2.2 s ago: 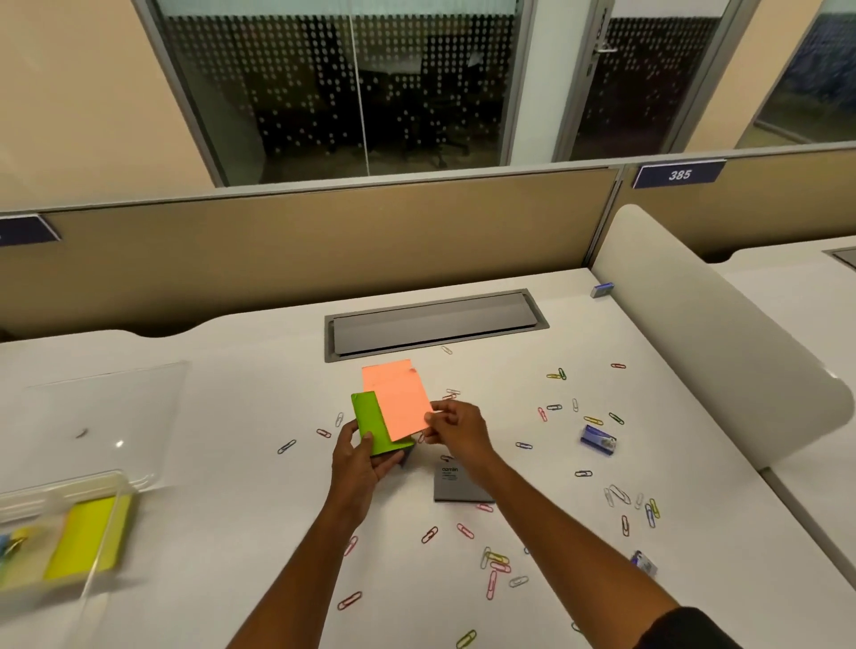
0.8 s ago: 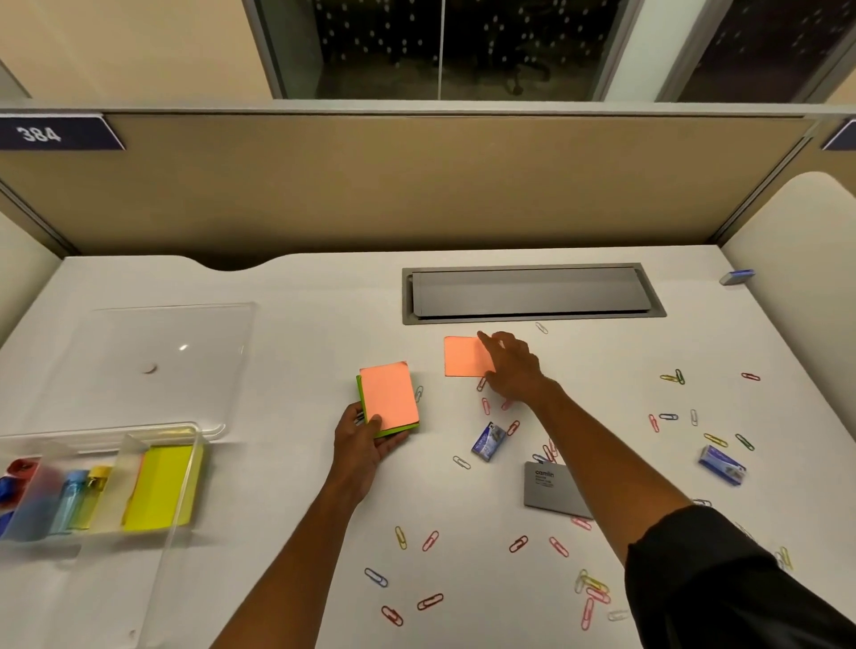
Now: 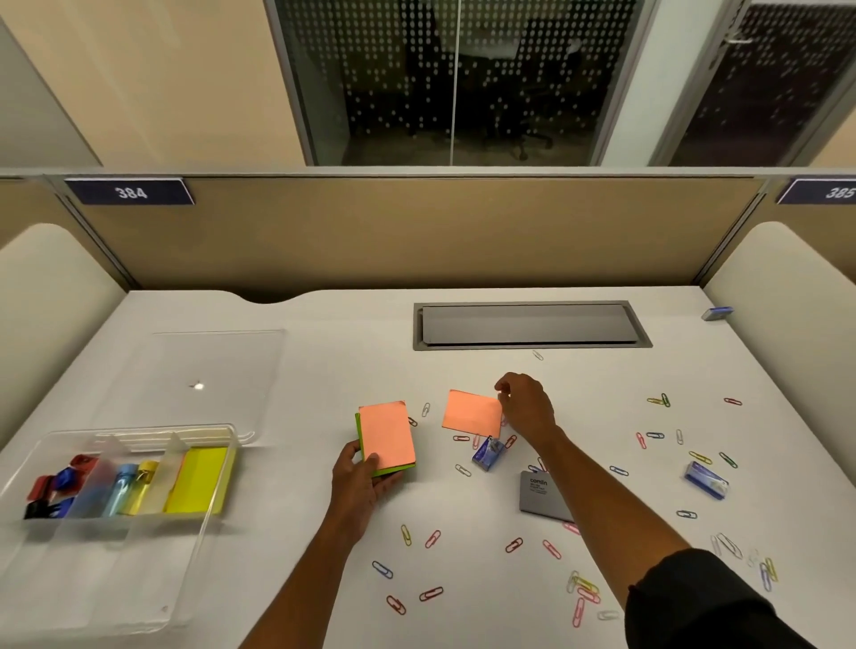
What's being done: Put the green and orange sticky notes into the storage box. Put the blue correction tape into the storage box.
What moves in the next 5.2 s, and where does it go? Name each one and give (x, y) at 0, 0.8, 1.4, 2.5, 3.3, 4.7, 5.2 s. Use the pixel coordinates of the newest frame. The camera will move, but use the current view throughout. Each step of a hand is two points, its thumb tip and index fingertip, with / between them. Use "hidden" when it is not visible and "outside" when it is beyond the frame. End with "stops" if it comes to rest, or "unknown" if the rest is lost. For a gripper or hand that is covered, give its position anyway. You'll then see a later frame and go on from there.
green sticky note pad: (383, 446) (365, 470) (342, 457) (155, 504) hidden hidden hidden
orange sticky note pad: (387, 435) (370, 458) (344, 450) (178, 467) hidden hidden hidden
orange sticky note pad: (472, 412) (462, 414) (348, 445) (158, 473) (159, 497) hidden hidden
left hand: (376, 458)/(372, 443) (358, 483)/(352, 466) (326, 462)/(331, 447) (135, 528)/(131, 493) (137, 523)/(146, 478) (608, 522)/(581, 459) (672, 472)/(627, 424)
right hand: (504, 393)/(499, 387) (484, 400)/(480, 405) (374, 450)/(384, 441) (196, 474)/(205, 467) (202, 466)/(229, 434) (666, 508)/(715, 482) (720, 458)/(760, 436)

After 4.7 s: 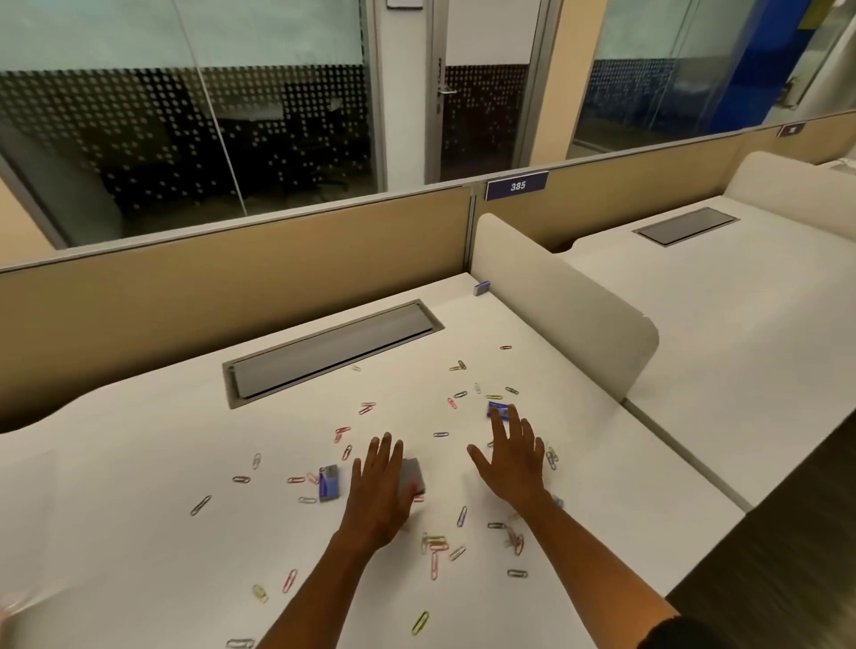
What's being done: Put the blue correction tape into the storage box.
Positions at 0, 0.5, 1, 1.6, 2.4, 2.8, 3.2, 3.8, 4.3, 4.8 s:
small blue box: (481, 288) (481, 288) (481, 288) (481, 288) (484, 294) (490, 308) (511, 334) (542, 384) (558, 412) (559, 418)
small blue box: (499, 411) (499, 411) (499, 411) (499, 411) (499, 411) (499, 411) (499, 411) (499, 411) (500, 409) (500, 441)
left hand: (423, 476)/(397, 437) (462, 415)/(432, 394) (457, 382)/(432, 359) (459, 372)/(431, 346) (457, 371)/(431, 346) (457, 372)/(430, 347) (460, 379)/(429, 360) (506, 406)/(468, 377) (522, 410)/(505, 397) (510, 444)/(499, 419)
right hand: (470, 445)/(496, 409) (501, 391)/(520, 364) (493, 342)/(512, 324) (469, 300)/(491, 286) (482, 295)/(483, 290) (484, 308)/(490, 305) (502, 333)/(512, 333) (532, 382)/(537, 369) (547, 411)/(552, 398) (547, 414)/(555, 406)

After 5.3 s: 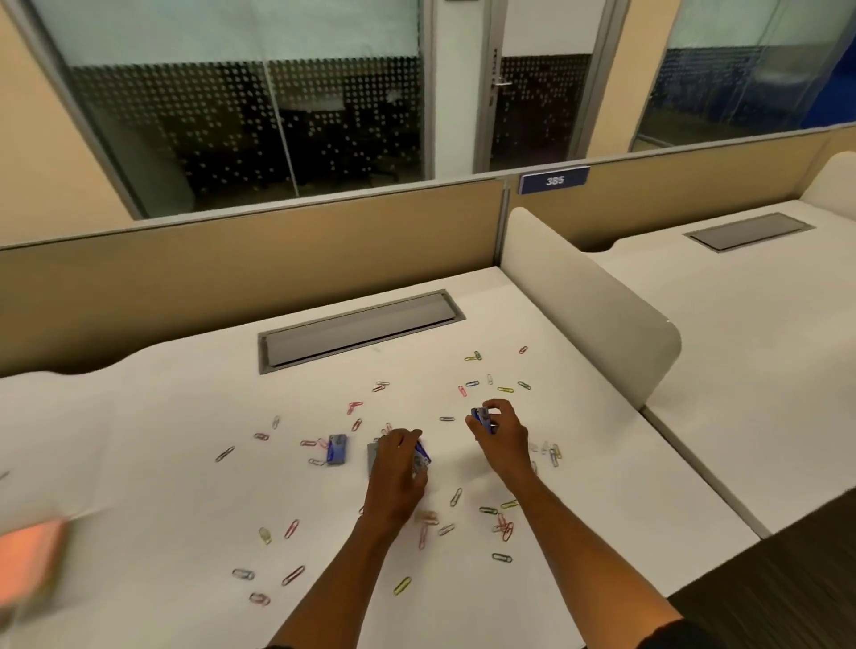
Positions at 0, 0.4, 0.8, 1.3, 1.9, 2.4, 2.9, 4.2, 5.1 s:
small blue box: (484, 420) (360, 466) (196, 523) outside outside outside stops
small blue box: (420, 455) (286, 513) (107, 575) outside outside outside outside outside outside
left hand: (427, 464)/(420, 429) (286, 533)/(279, 495) (112, 595)/(82, 560) outside outside outside outside (212, 537)/(214, 488) (339, 480)/(329, 432)
right hand: (468, 418)/(483, 406) (340, 480)/(355, 451) (173, 553)/(183, 520) outside outside outside outside (300, 494)/(305, 455) (468, 485)/(475, 451)

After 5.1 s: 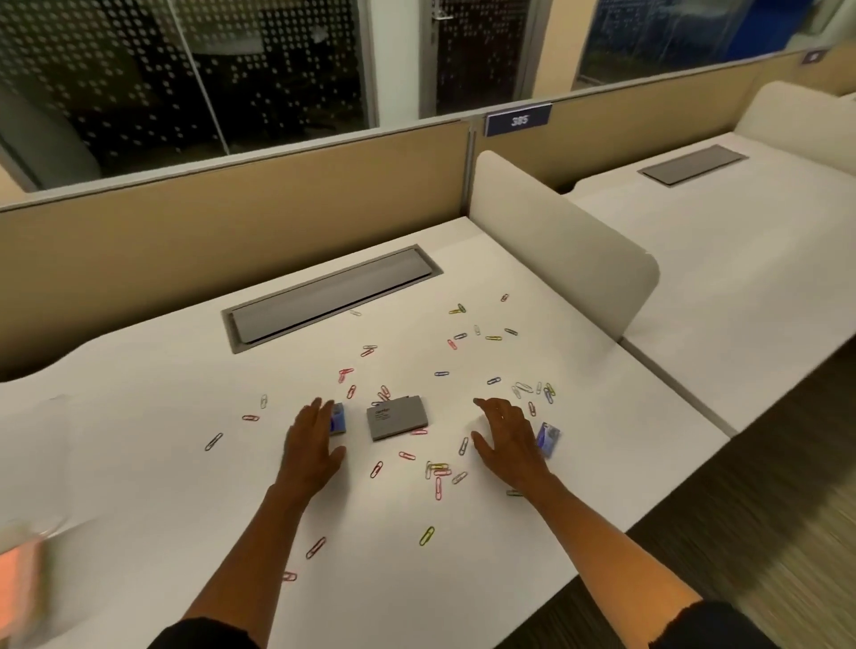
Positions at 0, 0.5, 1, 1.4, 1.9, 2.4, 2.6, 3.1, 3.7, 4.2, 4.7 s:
small blue box: (336, 419) (341, 421) (347, 424) (351, 418) (311, 450) (148, 541) outside outside outside outside outside
small blue box: (547, 439) (547, 439) (542, 440) (515, 421) (398, 424) (217, 495) (88, 567) outside outside outside outside
left hand: (345, 448)/(325, 403) (340, 425)/(348, 397) (350, 437)/(349, 414) (366, 427)/(350, 401) (328, 473)/(304, 436) (158, 576)/(137, 531) outside outside outside outside outside
right hand: (475, 432)/(478, 400) (517, 454)/(533, 417) (538, 456)/(538, 431) (507, 437)/(515, 405) (391, 444)/(396, 408) (209, 526)/(212, 478) (76, 604)/(82, 549) outside outside outside outside

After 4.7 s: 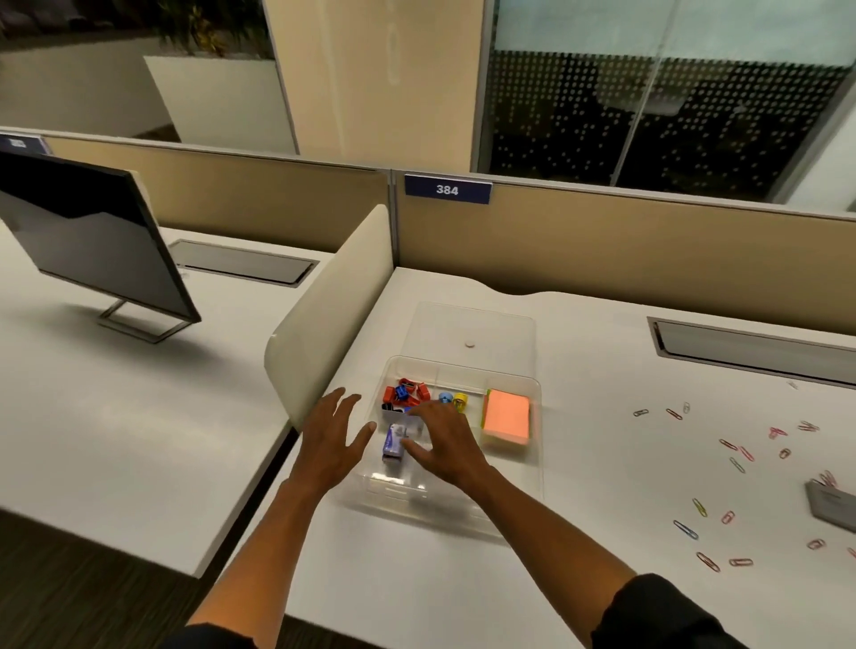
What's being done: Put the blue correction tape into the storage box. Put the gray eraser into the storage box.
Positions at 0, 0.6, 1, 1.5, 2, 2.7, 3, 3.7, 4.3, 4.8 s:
flat gray card stack: (833, 504) (833, 504) (833, 504) (833, 504) (833, 504) (843, 508) (832, 512) (720, 474) (578, 423) (466, 435)
left hand: (371, 426)/(356, 398) (542, 437)/(521, 390) (661, 466)/(630, 415) (820, 522)/(756, 463) (845, 539)/(818, 490) outside/(818, 482) (836, 518)/(821, 503) (713, 487)/(692, 462) (562, 442)/(556, 423) (428, 419)/(422, 402)
right hand: (402, 440)/(410, 410) (572, 443)/(600, 404) (696, 478)/(734, 445) (831, 541)/outside outside outside outside (782, 489)/(785, 472) (618, 433)/(621, 421) (494, 423)/(487, 413)

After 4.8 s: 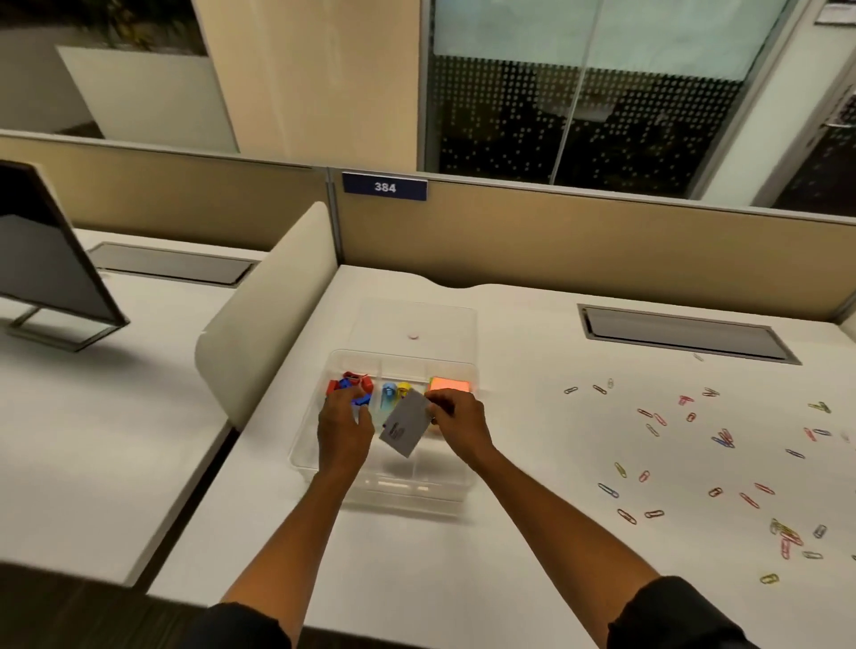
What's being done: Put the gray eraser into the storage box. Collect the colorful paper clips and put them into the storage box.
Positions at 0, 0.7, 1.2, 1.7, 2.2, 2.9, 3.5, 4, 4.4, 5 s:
flat gray card stack: (407, 422) (383, 452) (383, 452) (383, 452) (383, 452) hidden hidden hidden hidden hidden
colorful paper clips: (736, 475) (736, 475) (736, 475) (736, 475) (736, 475) (709, 479) (693, 483) (698, 479) (687, 480) (679, 481)
left hand: (366, 406)/(360, 391) (347, 428)/(320, 401) (436, 417)/(410, 380) (579, 468)/(559, 420) (662, 546)/(622, 480) (704, 502)/(670, 453) (710, 488)/(684, 438) (645, 449)/(597, 414) (643, 417)/(591, 385) (698, 417)/(651, 383)
right hand: (430, 405)/(424, 397) (396, 424)/(394, 413) (464, 414)/(481, 381) (621, 474)/(659, 456) (752, 560)/(815, 563) (731, 489)/(775, 480) (749, 505)/(795, 490) (839, 558)/outside outside (830, 461)/outside

